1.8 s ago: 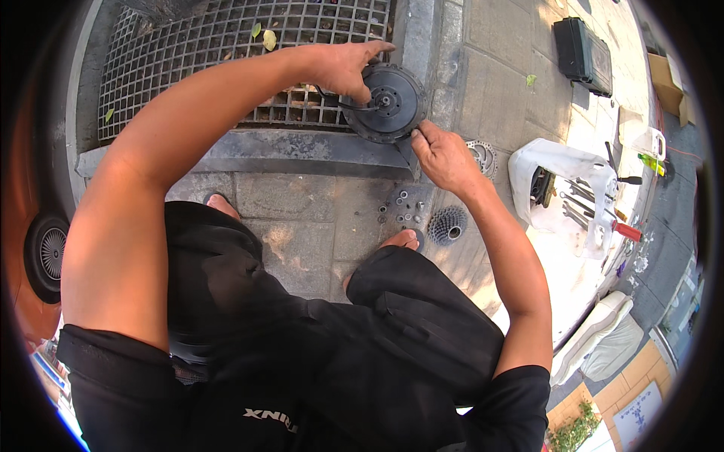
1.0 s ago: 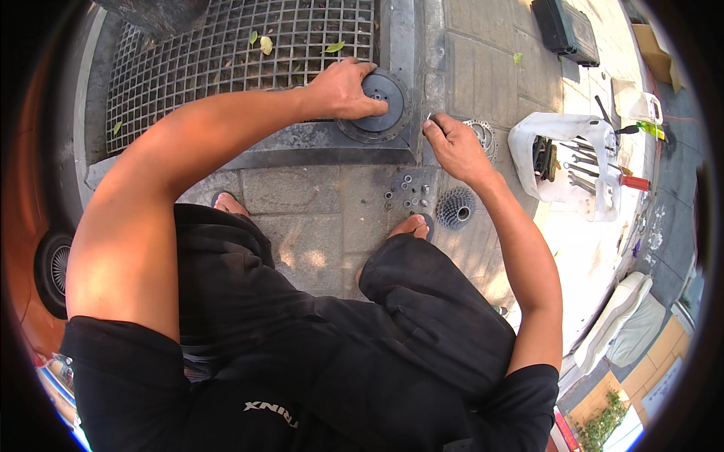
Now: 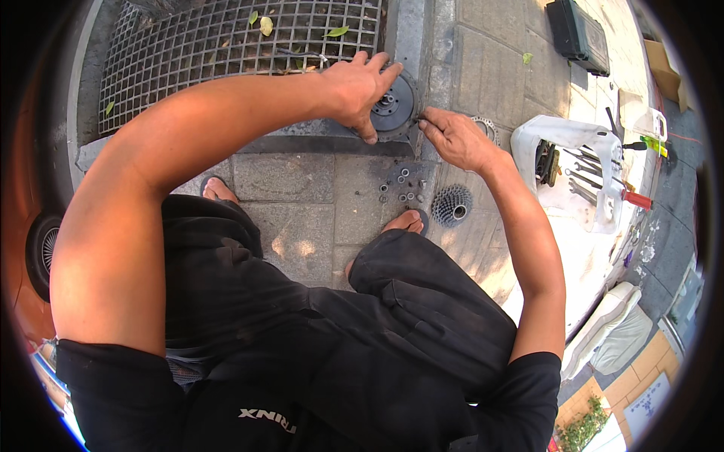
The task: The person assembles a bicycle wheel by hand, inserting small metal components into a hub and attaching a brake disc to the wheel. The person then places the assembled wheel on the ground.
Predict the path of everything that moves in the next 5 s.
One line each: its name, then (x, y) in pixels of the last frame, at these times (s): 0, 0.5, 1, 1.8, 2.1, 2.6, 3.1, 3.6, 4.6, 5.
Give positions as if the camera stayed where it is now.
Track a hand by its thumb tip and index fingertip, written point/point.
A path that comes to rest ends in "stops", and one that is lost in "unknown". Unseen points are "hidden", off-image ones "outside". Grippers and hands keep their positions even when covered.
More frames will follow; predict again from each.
left hand: (365, 137)/(395, 63) (366, 138)/(394, 65) (367, 133)/(399, 64) (366, 139)/(397, 69) (366, 139)/(398, 70) (367, 139)/(399, 70) (368, 143)/(400, 74) (362, 124)/(382, 60) (345, 102)/(363, 62) (355, 111)/(363, 57)
right hand: (423, 125)/(428, 124) (422, 129)/(428, 131) (419, 134)/(424, 138) (427, 91)/(432, 97) (428, 88)/(432, 93) (432, 100)/(433, 93) (422, 109)/(429, 107) (449, 131)/(456, 136) (467, 148)/(470, 141) (491, 167)/(492, 167)

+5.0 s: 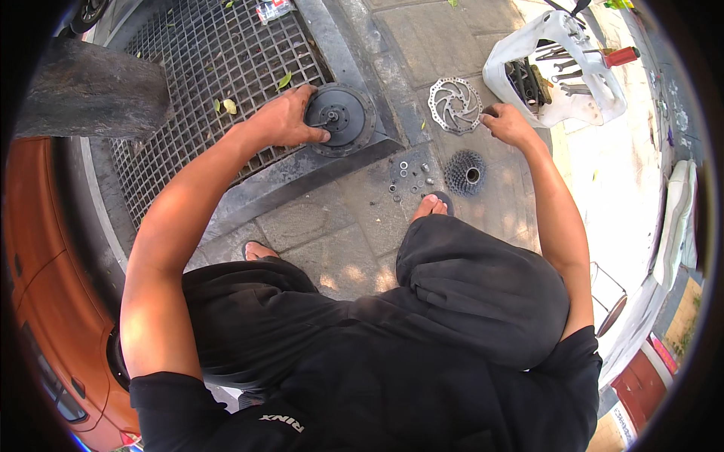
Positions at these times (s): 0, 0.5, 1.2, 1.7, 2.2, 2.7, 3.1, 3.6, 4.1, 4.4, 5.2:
black hub motor with cable: (337, 118) (335, 117) (307, 114) (359, 146) (364, 144) (361, 144) (364, 124) (362, 134) (349, 139) (333, 145) (327, 143)
left hand: (325, 137)/(311, 90) (325, 103)/(302, 88) (273, 93)/(296, 106) (330, 132)/(349, 153) (332, 138)/(329, 143) (328, 143)/(329, 138) (331, 133)/(330, 123) (330, 129)/(326, 141) (335, 132)/(313, 146) (295, 87)/(299, 141) (307, 131)/(299, 156)
right hand: (482, 118)/(485, 118) (372, 121)/(379, 119) (361, 126)/(362, 126) (401, 150)/(405, 162) (406, 147)/(410, 160) (402, 149)/(406, 158) (408, 134)/(406, 126) (405, 135)/(408, 151) (393, 141)/(395, 149) (384, 152)/(384, 153) (380, 149)/(380, 145)

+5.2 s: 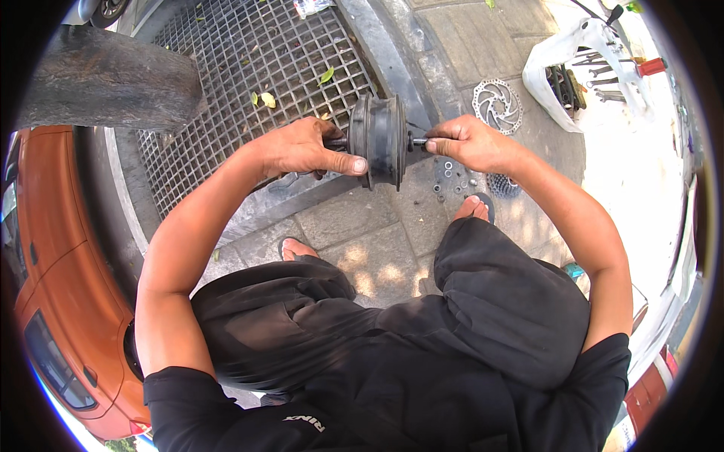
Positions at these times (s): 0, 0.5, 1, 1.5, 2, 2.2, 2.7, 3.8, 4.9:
black hub motor with cable: (378, 140) (378, 143) (386, 151) (406, 147) (416, 131) (416, 126) (415, 126) (455, 61) (456, 46)
left hand: (362, 126)/(348, 152) (367, 140)/(343, 153) (353, 92)/(346, 144) (369, 92)/(366, 139) (383, 97)/(386, 124) (384, 122)/(385, 135) (385, 122)/(382, 137) (416, 62)/(418, 79) (387, 65)/(374, 42)
right hand: (431, 148)/(428, 144) (431, 149)/(427, 146) (437, 153)/(432, 146) (449, 150)/(451, 148) (457, 137)/(460, 136) (454, 132)/(456, 130) (454, 117)/(454, 136) (484, 56)/(485, 69) (501, 120)/(514, 109)

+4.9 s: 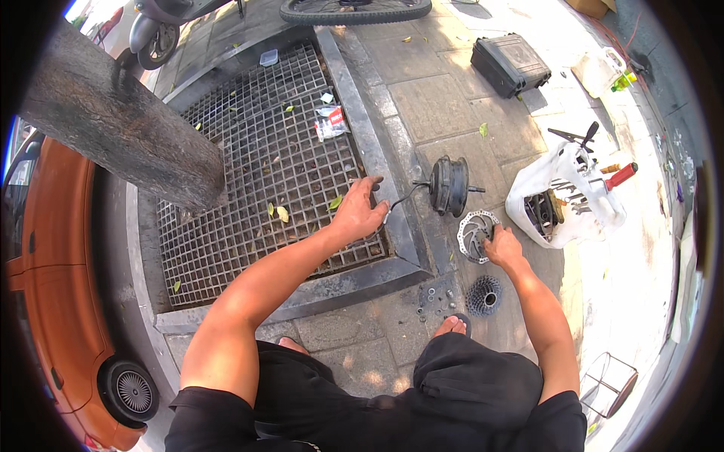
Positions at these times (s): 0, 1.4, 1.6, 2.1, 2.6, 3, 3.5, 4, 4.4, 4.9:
silver brake disc: (480, 236) (483, 240) (497, 247) (425, 249) (387, 297) (352, 328) (358, 56) (331, 49) outside hidden
bicycle wheel with black tire: (355, 7) (355, 7) (355, 7) (355, 7) (355, 7) (355, 7) (355, 7) outside outside outside
left hand: (388, 202)/(379, 178) (375, 227)/(376, 206) (401, 254)/(405, 221) (395, 237)/(396, 238) (375, 318)/(368, 318) (323, 354)/(320, 337) (321, 119)/(327, 122) (301, 97)/(312, 109) (325, 83)/(341, 87) unknown
right hand: (486, 243)/(500, 230) (496, 231)/(504, 228) (499, 237)/(498, 232) (451, 234)/(443, 223) (453, 201)/(441, 204) (491, 128)/(472, 150) (408, 44)/(407, 71) (373, 22)/(376, 33) outside outside

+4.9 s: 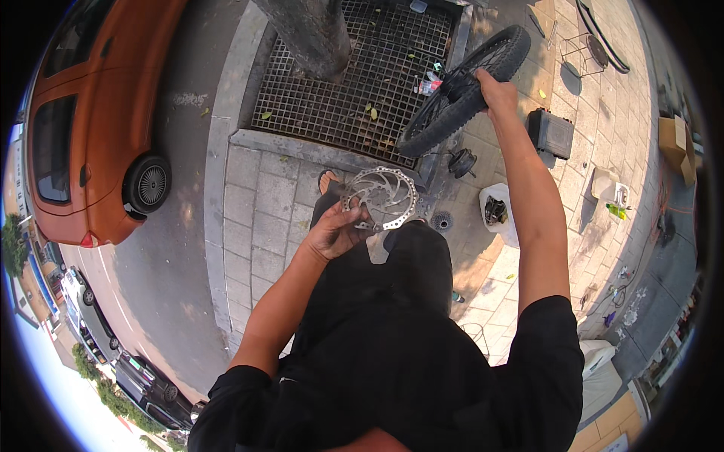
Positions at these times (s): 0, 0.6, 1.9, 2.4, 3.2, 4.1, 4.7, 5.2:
black hub motor with cable: (462, 163) (462, 163) (462, 163) (462, 163) (466, 165) (503, 163) (502, 170) (502, 170)
silver brake disc: (380, 199) (334, 228) (367, 188) (364, 175) (367, 188) (376, 176) (376, 198) (351, 203)
bicycle wheel with black tire: (464, 90) (387, 156) (393, 162) stops
small wooden stool: hidden (370, 286) (370, 286) (364, 270) (375, 264) stops
left hand: (355, 212)/(358, 204) (321, 237)/(320, 231) (354, 192)/(361, 188) (347, 185)/(355, 181) (352, 191)/(356, 187) (360, 181)/(362, 179) (366, 206)/(364, 201) (356, 202)/(352, 200)
right hand: (476, 73)/(479, 83) (433, 185)/(432, 184) (427, 313)/(428, 318) (427, 298)/(429, 301) (473, 173)/(476, 167) (500, 170)/(501, 171) (461, 175)/(463, 172) (381, 235)/(380, 229)

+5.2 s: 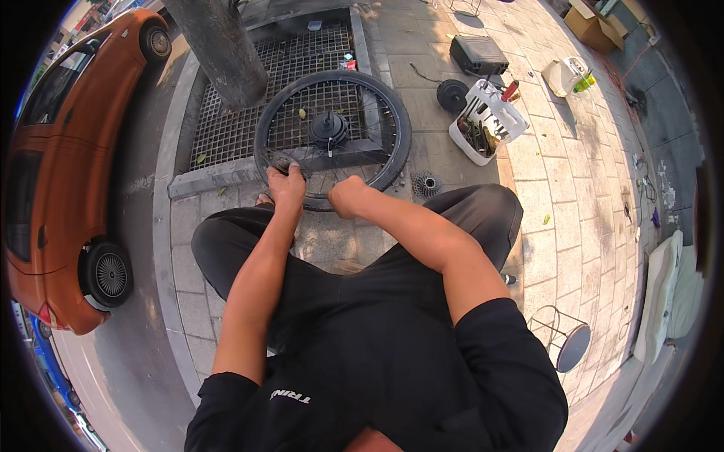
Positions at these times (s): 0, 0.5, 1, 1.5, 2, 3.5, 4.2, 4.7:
silver brake disc: (286, 172) (342, 187) (329, 166) (335, 143) (339, 130) hidden hidden hidden
left hand: (292, 167)/(286, 168) (340, 200)/(336, 188) (306, 175)/(312, 174) (291, 140)/(288, 138) (249, 117)/(245, 115) (277, 117)/(271, 113) (283, 118)/(279, 115) (285, 118)/(281, 113)
right hand: (345, 209)/(343, 205) (373, 175)/(371, 185) (356, 158)/(349, 162) (358, 145)/(353, 149) (356, 131)/(354, 133) (354, 145)/(352, 140) stops

